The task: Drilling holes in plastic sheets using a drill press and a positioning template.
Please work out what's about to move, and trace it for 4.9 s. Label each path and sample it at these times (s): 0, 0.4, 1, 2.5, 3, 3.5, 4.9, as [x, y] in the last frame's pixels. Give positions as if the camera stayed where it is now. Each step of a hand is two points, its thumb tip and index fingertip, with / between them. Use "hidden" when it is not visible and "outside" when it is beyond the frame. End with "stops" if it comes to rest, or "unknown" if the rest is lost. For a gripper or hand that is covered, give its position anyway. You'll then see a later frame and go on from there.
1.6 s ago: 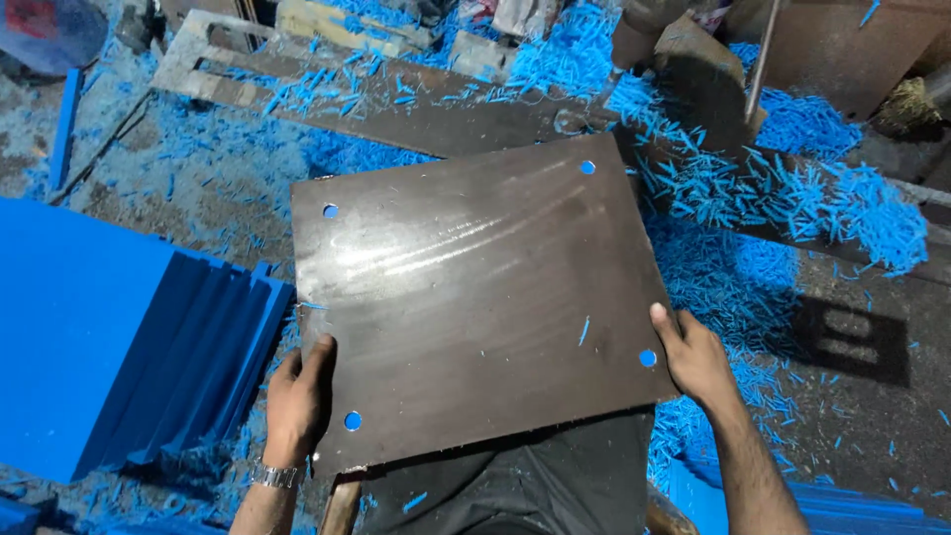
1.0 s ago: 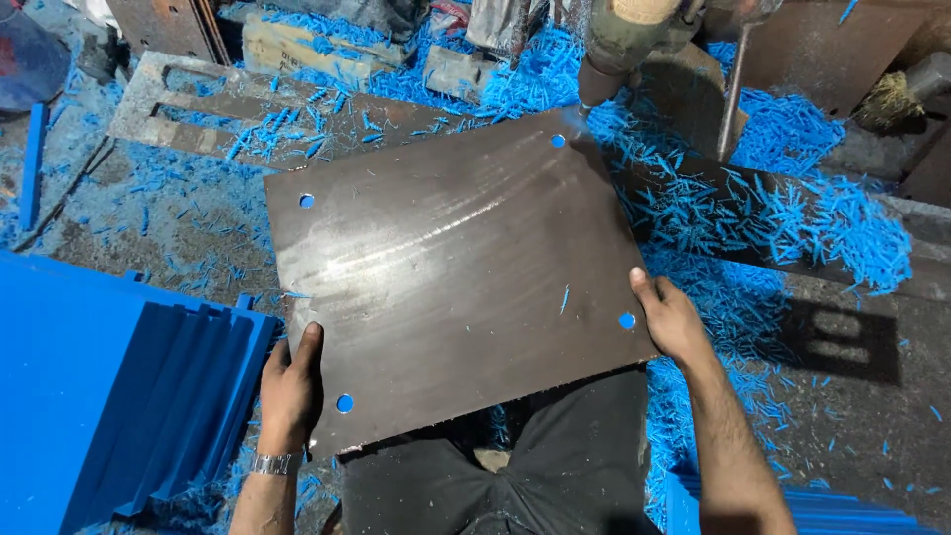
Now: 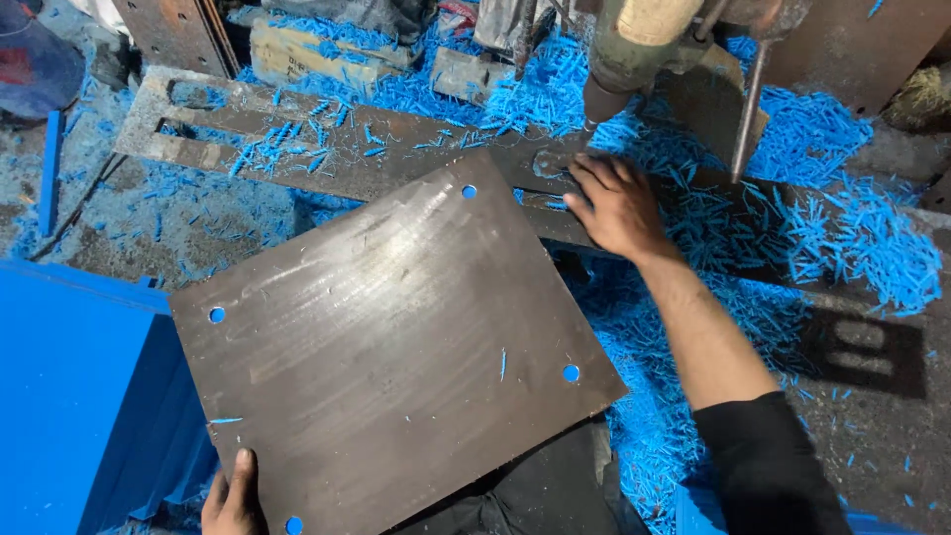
brown four-hole template with plastic sheet: [398, 348] [405, 342] [403, 347] hidden hidden [406, 348] [458, 330]
pile of blue plastic shavings: [788, 232] [825, 226] [829, 226] [826, 217] [813, 262] stops
left hand: [241, 459]/[252, 451] [255, 455]/[259, 440] [260, 463]/[261, 456] unknown
right hand: [566, 198]/[573, 164] [646, 168]/[684, 162] [727, 150]/[747, 135] [665, 197]/[680, 193] [599, 146]/[609, 119] [650, 330]/[649, 340] [688, 394]/[668, 419]

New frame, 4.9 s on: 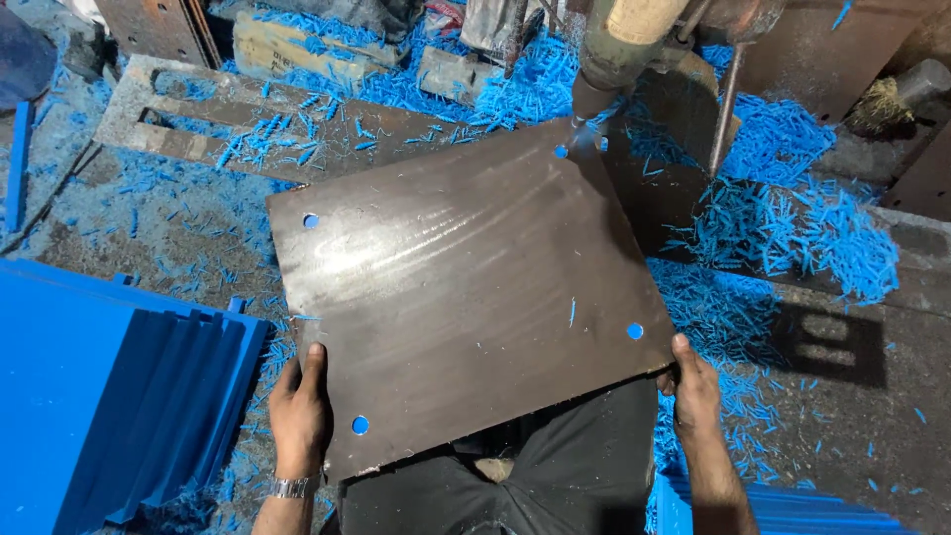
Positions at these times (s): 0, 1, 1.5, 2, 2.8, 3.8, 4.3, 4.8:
drill press feed handle with black knob: [725, 107] [725, 107] [725, 107] [831, 63] [811, 105] [797, 112] [795, 114] [768, 134]
left hand: [316, 352]/[315, 356] [496, 212]/[462, 162] [537, 176]/[491, 135] [537, 178]/[485, 133] stops
right hand: [683, 342]/[665, 368] [743, 281]/[743, 309] unknown

